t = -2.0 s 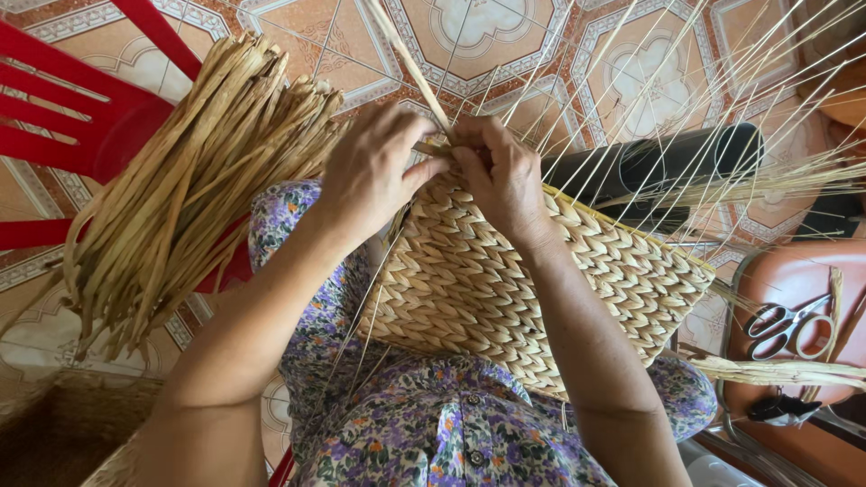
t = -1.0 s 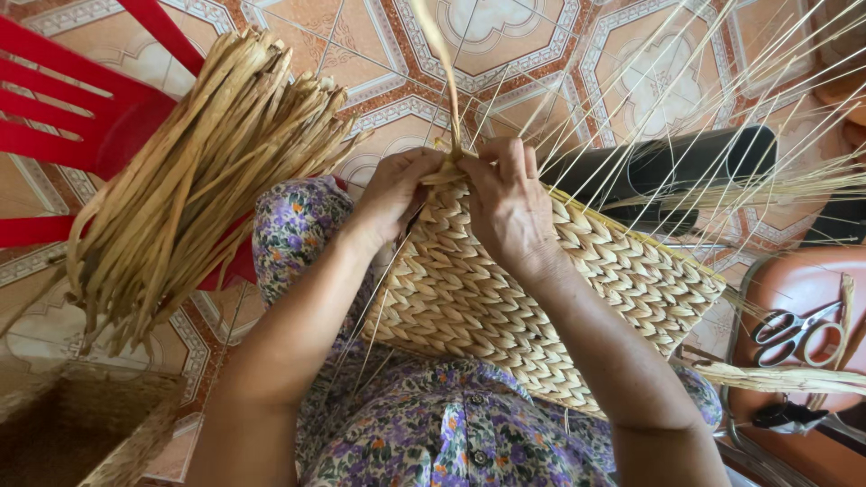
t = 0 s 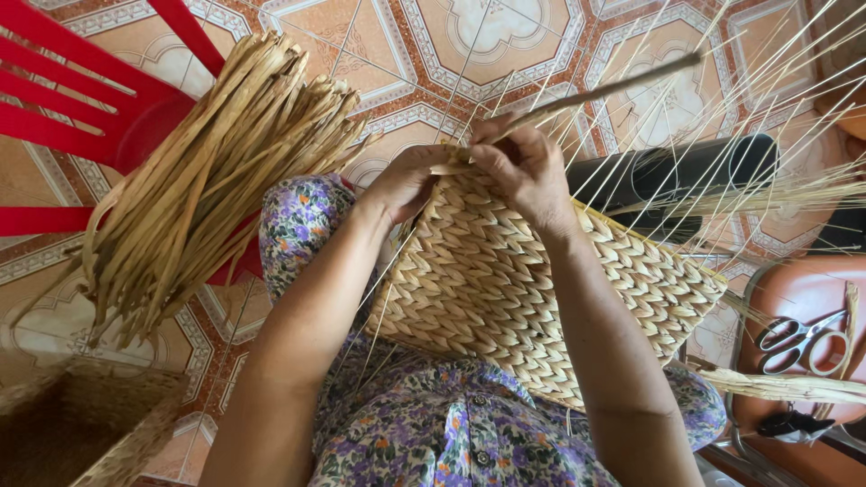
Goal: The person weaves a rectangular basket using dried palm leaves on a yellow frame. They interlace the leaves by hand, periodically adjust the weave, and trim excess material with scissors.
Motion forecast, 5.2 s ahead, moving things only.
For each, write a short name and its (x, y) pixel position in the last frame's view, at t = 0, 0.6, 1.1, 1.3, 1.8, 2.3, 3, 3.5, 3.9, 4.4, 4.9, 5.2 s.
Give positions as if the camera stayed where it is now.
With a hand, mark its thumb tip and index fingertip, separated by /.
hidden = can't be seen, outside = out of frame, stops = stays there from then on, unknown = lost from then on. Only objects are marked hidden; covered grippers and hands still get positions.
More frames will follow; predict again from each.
single dried leaf strip: (575, 100) (527, 120) (500, 163) (487, 160) (405, 121) (413, 88) (551, 183) (521, 95) (523, 89) (522, 89) (496, 102) (492, 99)
left hand: (454, 145)/(468, 163) (457, 155)/(475, 162) (440, 158)/(452, 163) (424, 147)/(437, 144) (369, 97)/(372, 96) (363, 43)/(377, 31) (460, 164)/(456, 152) (470, 170)/(462, 161) (463, 159)/(470, 164) (461, 154)/(472, 157) (450, 147)/(469, 153) (453, 145)/(472, 150)
right hand: (477, 146)/(476, 144) (487, 134)/(492, 134) (532, 123)/(528, 116) (533, 125)/(529, 120) (531, 129)/(526, 125) (510, 143)/(497, 128) (590, 241)/(566, 220) (509, 125)/(514, 120) (489, 144)/(495, 134) (484, 152)/(493, 141) (471, 154)/(481, 138) (469, 149)/(479, 134)

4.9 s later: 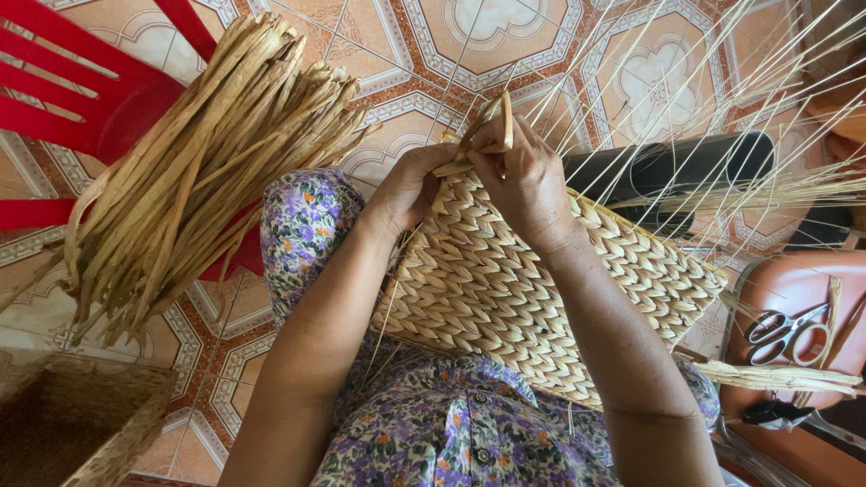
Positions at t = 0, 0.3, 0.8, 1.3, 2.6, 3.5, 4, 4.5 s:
single dried leaf strip: (501, 101) (496, 98) (469, 145) (468, 137) (466, 151) (514, 146) (552, 141) (535, 89)
left hand: (451, 146)/(469, 152) (453, 143)/(472, 148) (431, 162)/(431, 159) (463, 177)/(475, 167) (459, 159)/(457, 157) (456, 147)/(467, 156) (452, 159)/(474, 157) (455, 158)/(475, 168)
right hand: (474, 154)/(484, 138) (471, 149)/(483, 134) (514, 108)/(500, 100) (490, 148)/(477, 144) (490, 172)/(476, 169) (496, 148)/(497, 142) (486, 194)/(483, 165) (490, 178)/(484, 163)

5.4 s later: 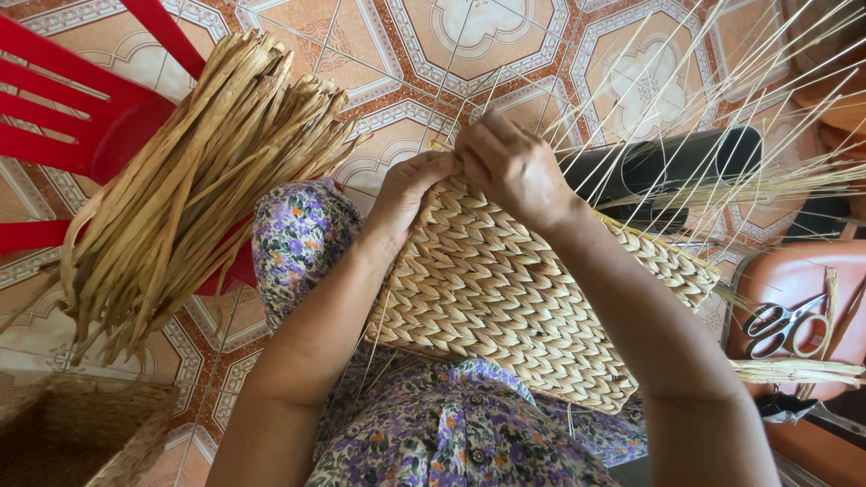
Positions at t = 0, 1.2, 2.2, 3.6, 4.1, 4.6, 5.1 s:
woven basket on yellow frame: (525, 284) (540, 291) (505, 281) (508, 269) (522, 268) (595, 384) hidden
black-handled scissors: (789, 319) (789, 319) (789, 319) (787, 323) (781, 390) outside outside
left hand: (445, 164)/(456, 168) (446, 141)/(442, 148) (418, 146)/(414, 138) (395, 209)/(396, 196) (412, 208)/(416, 190) (536, 304)/(536, 277) outside
right hand: (464, 138)/(464, 147) (661, 315)/(666, 314) (641, 377)/(623, 361) (764, 314)/(789, 328) (806, 392)/(793, 387) outside outside

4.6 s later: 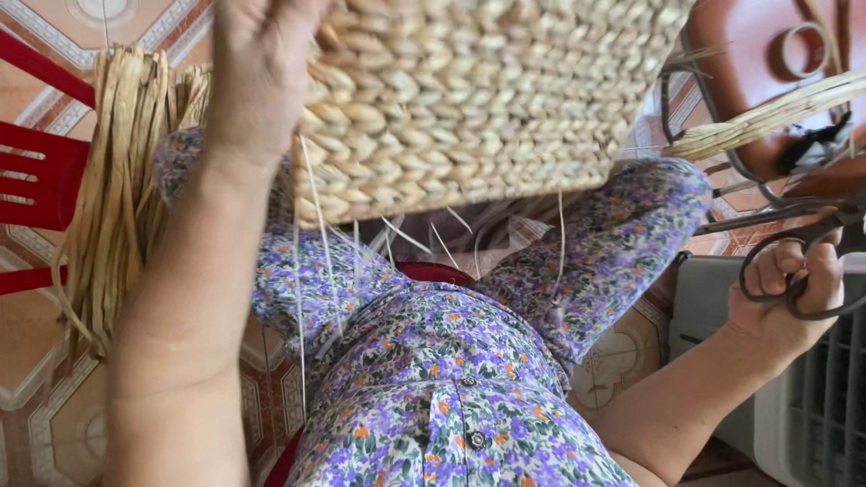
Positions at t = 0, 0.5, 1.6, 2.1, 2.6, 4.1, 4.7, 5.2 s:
woven basket on yellow frame: (467, 95) hidden (457, 251) (444, 210) (442, 214) (472, 194) (470, 206) (472, 210)
black-handled scissors: (828, 243) (788, 281) (757, 225) (700, 304) (682, 365) (454, 215) (469, 198) (470, 199)
left hand: outside/(350, 4) (467, 171)/(534, 127) (267, 353)/(272, 342) (282, 256)/(280, 208) (221, 268)/(234, 213) (395, 276)/(372, 261) (313, 152)/(322, 155) (395, 132)/(405, 120)
right hand: (822, 256)/(815, 245) (749, 308)/(773, 270) (709, 248)/(749, 210) (661, 332)/(689, 293) (680, 396)/(689, 362) (474, 258)/(457, 208) (483, 247)/(475, 190) (486, 246)/(478, 189)

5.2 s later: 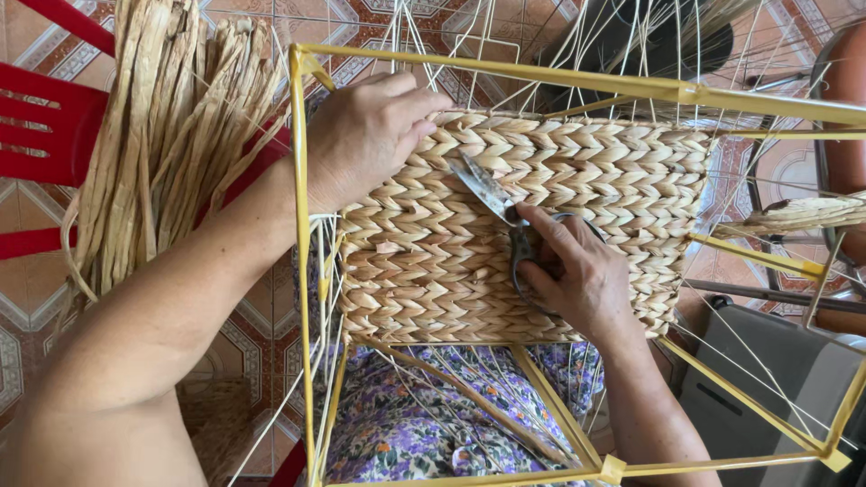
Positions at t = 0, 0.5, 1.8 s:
black-handled scissors: (514, 219) (514, 222) (516, 184)
left hand: (431, 128)/(445, 115) (453, 121)/(465, 121) (452, 101)/(462, 87)
right hand: (525, 270)/(526, 207) (524, 269)/(524, 207) (526, 239)/(527, 167)

